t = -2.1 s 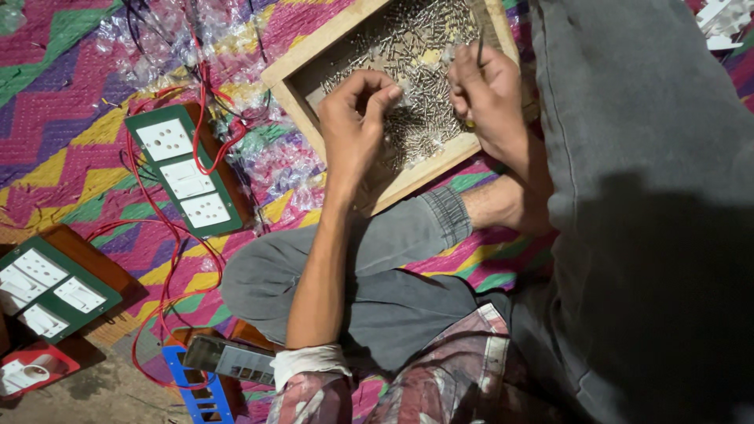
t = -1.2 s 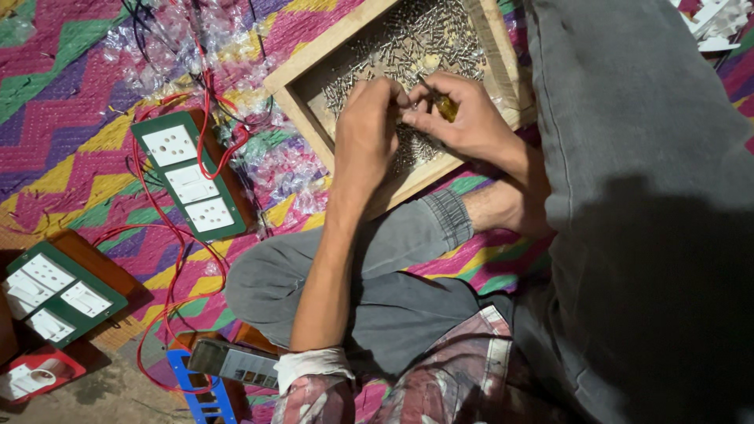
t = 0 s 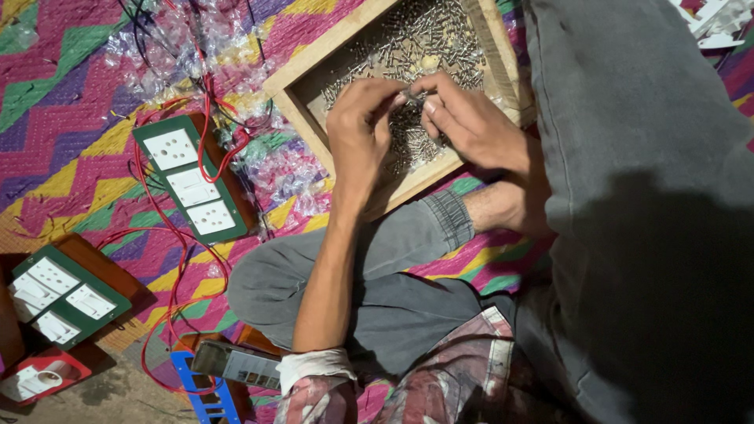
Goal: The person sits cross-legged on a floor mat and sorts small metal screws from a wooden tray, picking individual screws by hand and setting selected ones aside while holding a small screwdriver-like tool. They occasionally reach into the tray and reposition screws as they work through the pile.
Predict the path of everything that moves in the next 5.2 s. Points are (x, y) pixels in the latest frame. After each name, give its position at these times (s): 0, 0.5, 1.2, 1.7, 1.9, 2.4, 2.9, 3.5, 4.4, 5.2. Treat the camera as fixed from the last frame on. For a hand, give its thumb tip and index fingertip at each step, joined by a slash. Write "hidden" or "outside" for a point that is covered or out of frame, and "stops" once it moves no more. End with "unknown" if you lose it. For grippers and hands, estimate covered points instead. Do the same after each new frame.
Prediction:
small yellow-handled screwdriver: (443, 106) (448, 113) (453, 114) (491, 84) (468, 91) (443, 108) (428, 127) (442, 110) (461, 107) (455, 103)
small screw in clear plastic wrap: (410, 95) (415, 100) (422, 93) (387, 96) (401, 101) (401, 98) (394, 104) (405, 102) stops
left hand: (389, 98)/(399, 83) (400, 101)/(406, 88) (410, 105)/(414, 89) (377, 105)/(375, 90) (391, 104)/(393, 96) (393, 100)/(394, 98) (385, 100)/(384, 95) (396, 101)/(394, 94) (396, 100)/(392, 95) (400, 104)/(396, 103)
right hand: (428, 102)/(414, 96) (422, 110)/(420, 105) (430, 104)/(431, 98) (461, 62)/(462, 50) (433, 94)/(430, 76) (421, 106)/(429, 97) (406, 121)/(411, 112) (412, 108)/(416, 100) (440, 76)/(441, 72) (420, 102)/(421, 96)

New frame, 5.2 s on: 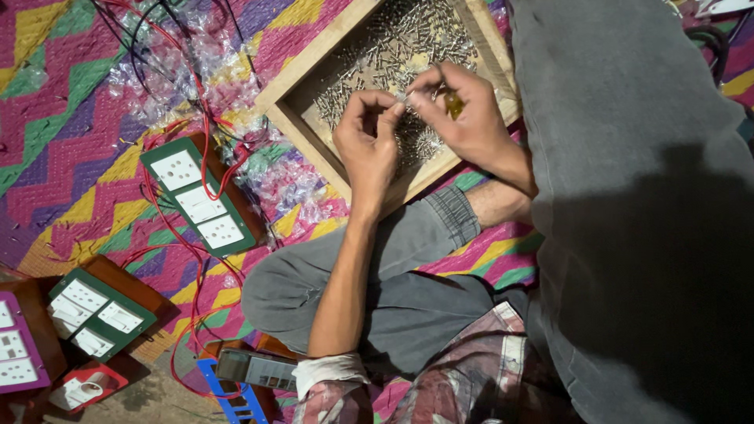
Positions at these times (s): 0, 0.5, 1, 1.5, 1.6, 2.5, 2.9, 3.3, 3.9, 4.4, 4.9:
small yellow-handled screwdriver: (450, 98) (445, 90) (453, 128) (425, 148) (418, 153) (375, 183) (435, 87) (439, 99) (428, 99) (436, 110) (446, 91)
small screw in clear plastic wrap: hidden hidden hidden hidden hidden hidden hidden (378, 85) (395, 90) (398, 89) (376, 99)
left hand: (394, 104)/(391, 104) (233, 94)/(226, 84) (277, 79)/(254, 65) (275, 79)/(260, 73) (274, 80)/(259, 72) (293, 71)/(279, 69) (366, 77)/(357, 65) (380, 87)/(378, 82) (384, 93)/(384, 81) (383, 112)/(383, 82) (368, 107)/(373, 97)
right hand: (415, 100)/(416, 94) (419, 97)/(425, 85) (433, 122)/(432, 119) (456, 63)/(462, 48) (458, 73)/(461, 59) (379, 195)/(375, 180) (406, 95)/(405, 95) (419, 84)/(404, 84) (410, 101)/(402, 94) (405, 99)/(409, 99) (423, 45)/(419, 29)

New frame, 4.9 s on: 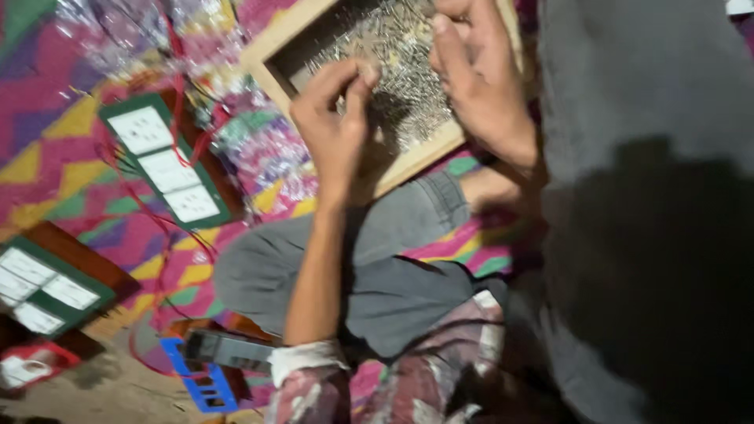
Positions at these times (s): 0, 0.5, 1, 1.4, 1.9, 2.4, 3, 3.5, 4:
small yellow-handled screwdriver: (449, 68) (462, 47) (451, 56) (442, 69) (441, 73) (443, 68) (443, 73) (455, 65) (432, 73)
small screw in clear plastic wrap: (373, 69) (390, 69) (398, 69) (397, 75) (387, 80) (403, 69) (405, 70) stops
left hand: (364, 78)/(370, 67) (379, 69)/(389, 61) (393, 73)/(392, 67) (387, 67)/(388, 74) (380, 70)/(383, 76) (402, 76)/(398, 70) (395, 73)/(394, 72) (399, 76)/(394, 78) (400, 77)/(396, 74)
right hand: (432, 12)/outside (430, 54)/(423, 36) (406, 74)/(417, 61) (402, 83)/(411, 66) (396, 92)/(403, 76) (413, 76)/(422, 65) (411, 75)/(418, 69) (415, 68)/(416, 61) (416, 72)/(425, 83)

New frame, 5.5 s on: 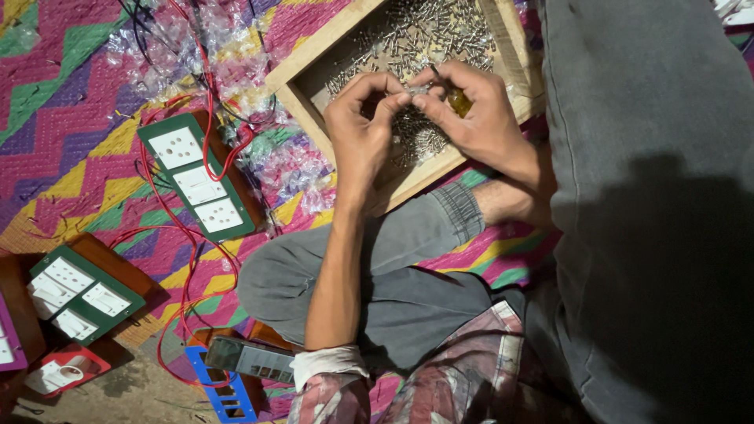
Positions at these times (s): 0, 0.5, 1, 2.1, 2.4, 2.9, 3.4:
small yellow-handled screwdriver: (452, 95) (452, 96) (453, 96) (455, 95) (443, 97) (449, 99) (472, 99)
left hand: (401, 95)/(398, 93) (394, 95)/(386, 88) (408, 87)/(403, 80) (409, 89)/(408, 86) (409, 93)/(402, 91) (397, 93)/(404, 86) (420, 85)/(413, 84)
right hand: (418, 101)/(418, 85) (416, 103)/(418, 87) (419, 103)/(430, 93) (425, 97)/(426, 82) (421, 103)/(427, 83) (415, 105)/(419, 90) (441, 98)/(438, 84)

